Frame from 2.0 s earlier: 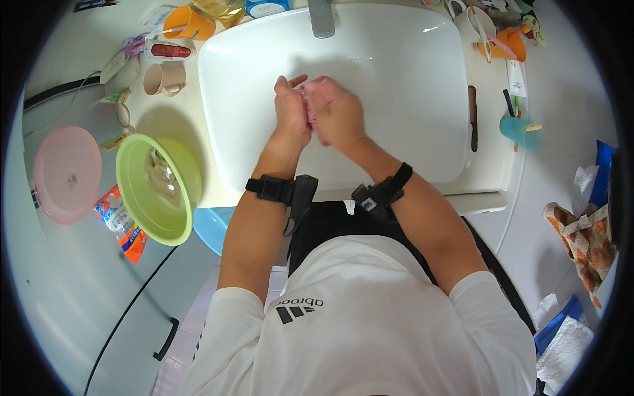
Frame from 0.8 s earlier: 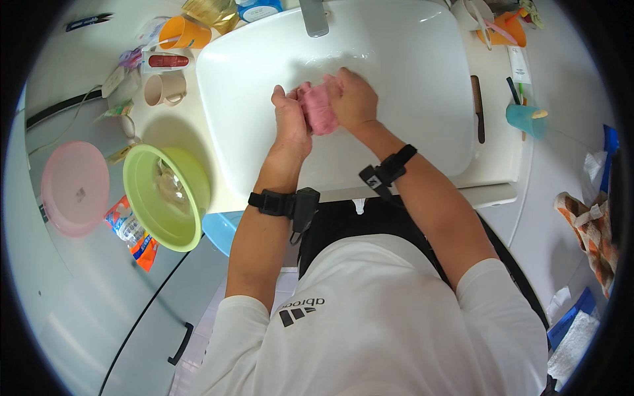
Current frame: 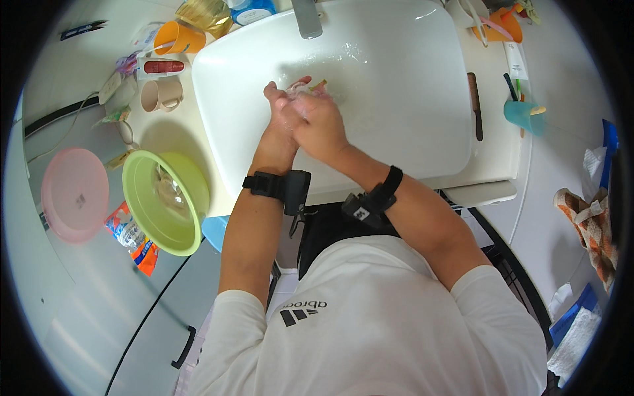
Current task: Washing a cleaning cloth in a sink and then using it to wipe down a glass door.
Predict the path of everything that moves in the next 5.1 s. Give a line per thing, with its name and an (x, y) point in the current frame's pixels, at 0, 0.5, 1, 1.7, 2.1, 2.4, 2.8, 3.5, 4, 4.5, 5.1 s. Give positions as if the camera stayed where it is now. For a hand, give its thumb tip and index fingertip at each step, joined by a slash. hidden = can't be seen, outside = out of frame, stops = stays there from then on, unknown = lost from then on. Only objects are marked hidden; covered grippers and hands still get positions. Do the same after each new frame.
pink cleaning cloth: (302, 97) (314, 96) (305, 104) (319, 104) (311, 97) (302, 101) (314, 103) (296, 96) (312, 96) (295, 95) (317, 85)
left hand: (273, 80)/(312, 75) (250, 94)/(280, 88) (300, 96)/(327, 97) (236, 119)/(270, 106) (265, 107)/(297, 104) (264, 90)/(301, 82) (251, 98)/(266, 96) (269, 84)/(312, 76) (267, 95)/(290, 92) (268, 84)/(309, 77) (268, 91)/(294, 88)
right hand: (282, 109)/(290, 110) (335, 130)/(341, 127) (328, 92)/(329, 87) (402, 94)/(405, 79) (325, 101)/(322, 87) (293, 117)/(295, 110) (362, 86)/(365, 79) (279, 106)/(287, 109) (339, 81)/(343, 68) (278, 117)/(281, 116) (333, 81)/(337, 76)

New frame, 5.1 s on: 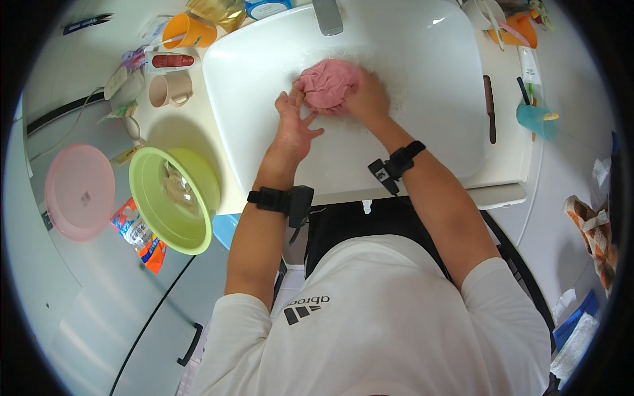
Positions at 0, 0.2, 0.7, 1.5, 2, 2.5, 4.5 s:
pink cleaning cloth: (329, 84) (315, 99) (317, 88) (299, 103) (327, 102) (312, 97) (350, 97)
left hand: (280, 90)/(305, 87) (284, 89)/(318, 79) (293, 82)/(318, 82) (275, 92)/(313, 88) (272, 97)/(297, 88) (273, 88)/(313, 77) (300, 85)/(340, 74)
right hand: (346, 80)/(350, 75) (303, 108)/(308, 106) (315, 84)/(328, 95) (291, 115)/(292, 117) (346, 81)/(351, 67) (300, 112)/(302, 114) (358, 105)/(352, 81)

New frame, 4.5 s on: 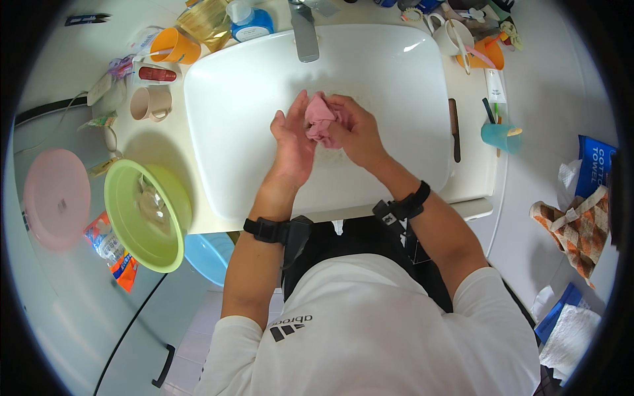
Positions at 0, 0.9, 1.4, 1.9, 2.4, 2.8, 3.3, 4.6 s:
pink cleaning cloth: (322, 120) (364, 49) (414, 102) (422, 133) (309, 180) (363, 181) (338, 187) (238, 201)
left hand: (276, 107)/(314, 98) (220, 150)/(259, 135) (207, 185)/(240, 166) (207, 179)/(240, 163) (208, 186)/(242, 173) (203, 180)/(236, 169) (190, 195)/(218, 181) (195, 217)/(206, 196)
right hand: (329, 128)/(325, 104) (364, 63)/(353, 53) (427, 97)/(413, 83) (431, 146)/(418, 129) (318, 187)/(306, 179) (364, 178)/(357, 174) (334, 191)/(331, 179) (244, 203)/(233, 197)

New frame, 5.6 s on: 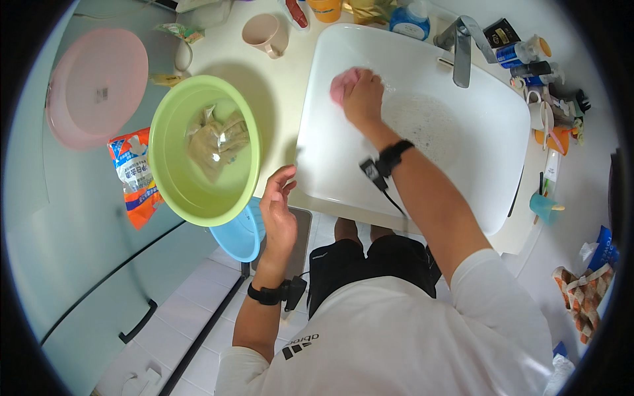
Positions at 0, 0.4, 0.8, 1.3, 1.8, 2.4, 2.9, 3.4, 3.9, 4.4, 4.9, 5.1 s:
pink cleaning cloth: (347, 87) (338, 74) (320, 93) (301, 112) (323, 185) (467, 210) (414, 189) (495, 170) (502, 191) (510, 185) stops
left hand: (275, 191)/(291, 170) (284, 181)/(299, 164) (276, 181)/(291, 168) (266, 190)/(289, 176) (281, 210)/(298, 189) (336, 205)/(347, 185) (321, 205)/(328, 183) (329, 188)/(343, 175) (347, 186)/(358, 174) (344, 185)/(356, 173) (369, 183)/(375, 167) (365, 183)/(371, 169)
right hand: (338, 96)/(347, 83) (343, 72)/(349, 61) (321, 85)/(318, 76) (288, 122)/(293, 122) (322, 206)/(314, 199) (460, 215)/(458, 211) (410, 202)/(407, 202) (492, 189)/(489, 177) (498, 191)/(498, 182) (507, 192)/(504, 186) (500, 190)/(500, 183) (502, 189)/(503, 180)

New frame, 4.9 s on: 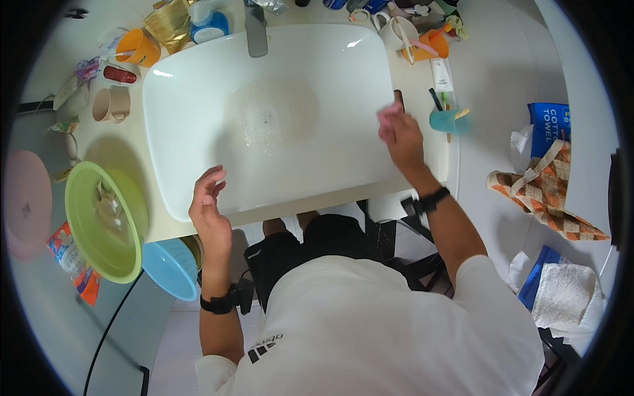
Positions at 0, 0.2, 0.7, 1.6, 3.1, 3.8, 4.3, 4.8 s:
pink cleaning cloth: (389, 121) (390, 119) (389, 128) (385, 130) (301, 69) (251, 64) (264, 60) (284, 57)
left hand: (199, 190)/(220, 169) (198, 191)/(218, 172) (206, 192)/(227, 174) (203, 200)/(221, 184) (217, 194)/(235, 180) (173, 179)/(164, 163) (188, 180)/(179, 154) (184, 170)/(174, 146)
right hand: (388, 127)/(384, 121) (389, 126)/(386, 116) (395, 136)/(391, 131) (386, 150)/(381, 131) (301, 64)/(297, 64) (255, 49)/(258, 45) (273, 40)/(275, 38) (287, 42)/(281, 34)

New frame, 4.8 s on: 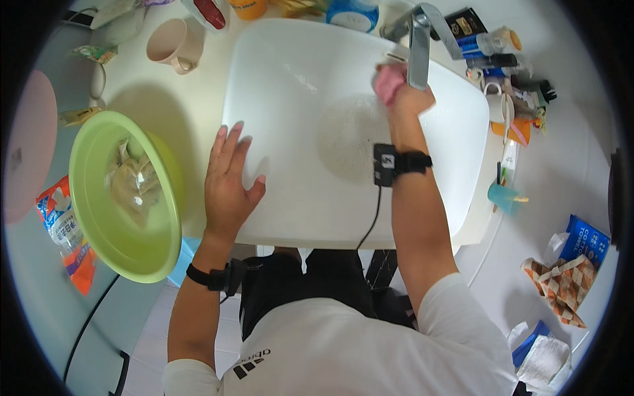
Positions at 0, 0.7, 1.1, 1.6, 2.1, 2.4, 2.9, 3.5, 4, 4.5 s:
pink cleaning cloth: (391, 83) (370, 70) (361, 80) (393, 83) (381, 82) (365, 79) (393, 69) (389, 74) (352, 77) (360, 82)
right hand: (401, 70)/(396, 58) (382, 52)/(385, 49) (369, 60)/(377, 64) (409, 71)/(412, 77) (397, 66)/(397, 69) (391, 63)/(388, 65) (394, 63)/(397, 70) (397, 65)/(393, 71) (368, 65)/(371, 71) (374, 63)/(367, 72)

